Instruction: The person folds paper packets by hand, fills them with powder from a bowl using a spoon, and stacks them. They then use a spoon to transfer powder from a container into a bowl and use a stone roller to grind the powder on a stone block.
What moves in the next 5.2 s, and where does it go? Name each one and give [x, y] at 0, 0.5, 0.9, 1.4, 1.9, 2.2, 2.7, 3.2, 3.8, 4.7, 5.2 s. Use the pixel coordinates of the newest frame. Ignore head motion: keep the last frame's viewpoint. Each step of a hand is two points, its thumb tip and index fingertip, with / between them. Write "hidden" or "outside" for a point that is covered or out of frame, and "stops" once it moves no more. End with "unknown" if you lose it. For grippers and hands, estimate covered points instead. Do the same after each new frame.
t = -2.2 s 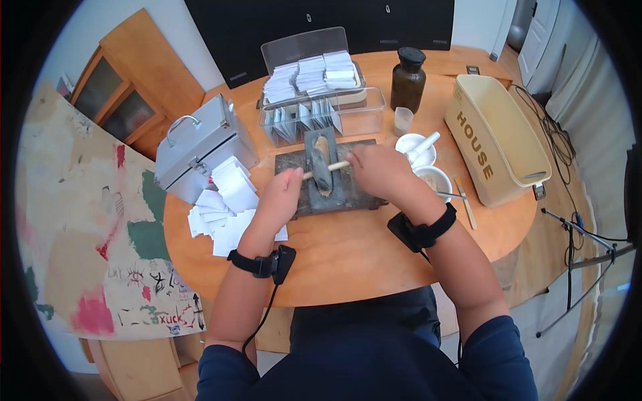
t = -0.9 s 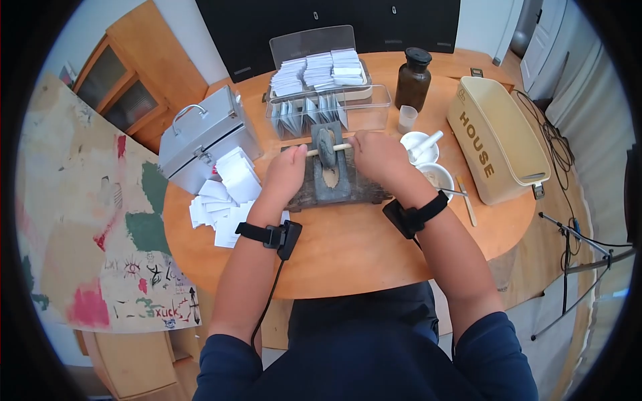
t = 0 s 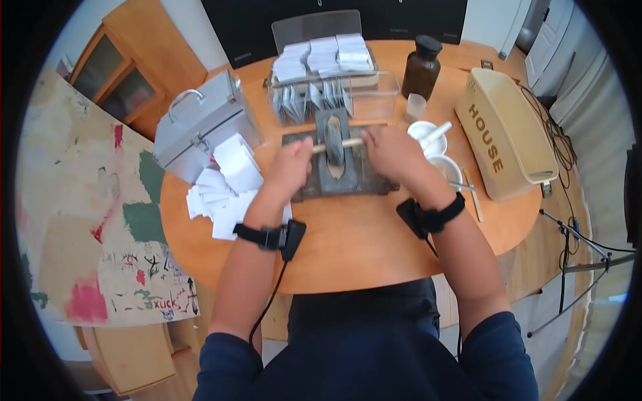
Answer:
left hand: [309, 141]/[310, 165] [308, 139]/[308, 162] [307, 145]/[306, 167] [305, 137]/[303, 157] [306, 144]/[302, 165] [305, 144]/[301, 162] [306, 134]/[305, 156] [305, 138]/[303, 159] [305, 134]/[304, 156] [305, 135]/[311, 150] [305, 138]/[311, 150]

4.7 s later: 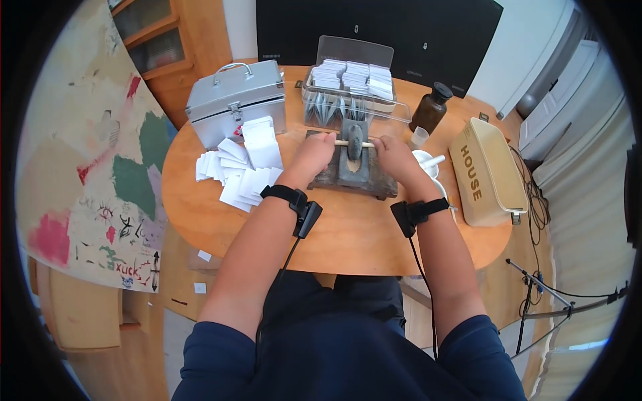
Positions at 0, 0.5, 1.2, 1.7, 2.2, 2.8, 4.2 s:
left hand: [333, 133]/[332, 148] [333, 135]/[332, 148] [333, 137]/[326, 152] [327, 140]/[320, 155] stops

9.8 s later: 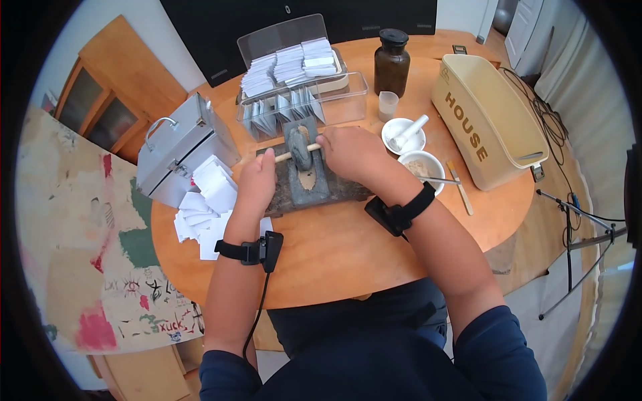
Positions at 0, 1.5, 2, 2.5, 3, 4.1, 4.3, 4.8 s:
stone roller with wooden axle: [299, 151] [299, 129] [304, 150] [306, 148] [308, 152] [302, 148] [305, 160] [303, 166]
left hand: [270, 151]/[272, 173] [268, 135]/[266, 139] [276, 156]/[275, 163] [277, 152]/[276, 167] [283, 153]/[281, 167] [282, 152]/[278, 165] [285, 162]/[281, 176] [284, 166]/[280, 180]
right hand: [320, 141]/[330, 151] [315, 117]/[325, 128] [322, 138]/[335, 147] [327, 136]/[340, 147] [333, 136]/[346, 148] [329, 132]/[340, 142] [331, 140]/[342, 151] [330, 143]/[341, 154]

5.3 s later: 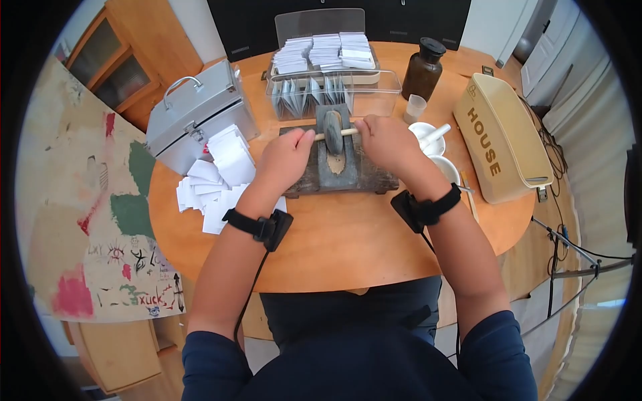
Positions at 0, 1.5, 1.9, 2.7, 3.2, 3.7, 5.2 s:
left hand: [312, 137]/[302, 149] [309, 144]/[299, 158] [310, 144]/[300, 158] [308, 141]/[302, 165] [303, 132]/[300, 151] [303, 136]/[301, 156] [303, 145]/[298, 165]

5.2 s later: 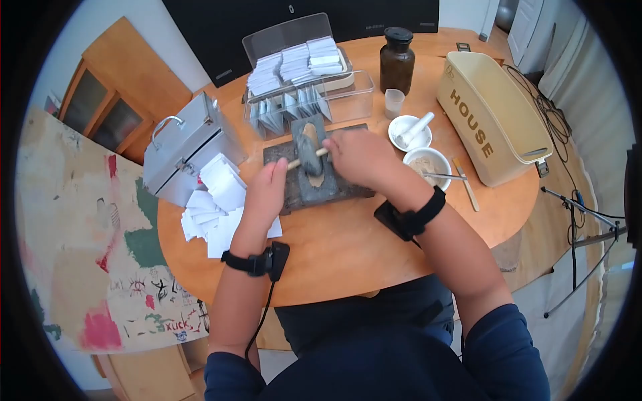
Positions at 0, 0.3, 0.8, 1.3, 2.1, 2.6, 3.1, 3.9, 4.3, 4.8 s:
stone roller with wooden axle: [309, 157] [309, 147] [310, 150] [302, 154] [290, 165] [290, 161] [268, 157] stops
thin metal spoon: [442, 175] [442, 175] [442, 175] hidden hidden [439, 176] [430, 167] [310, 121] [305, 123] [309, 134]
left hand: [284, 163]/[284, 182] [280, 150]/[282, 167] [283, 154]/[280, 172] [291, 168]/[291, 166] [292, 158]/[289, 150] [283, 157]/[285, 147] [254, 155]/[258, 147] stops
right hand: [327, 142]/[337, 152] [329, 135]/[338, 145] [327, 135]/[338, 145] [316, 131]/[329, 138] [288, 150]/[314, 141] [459, 168]/[469, 167] [455, 170]/[460, 175] [342, 117]/[343, 115] [330, 120]/[331, 119] [330, 129]/[332, 129]

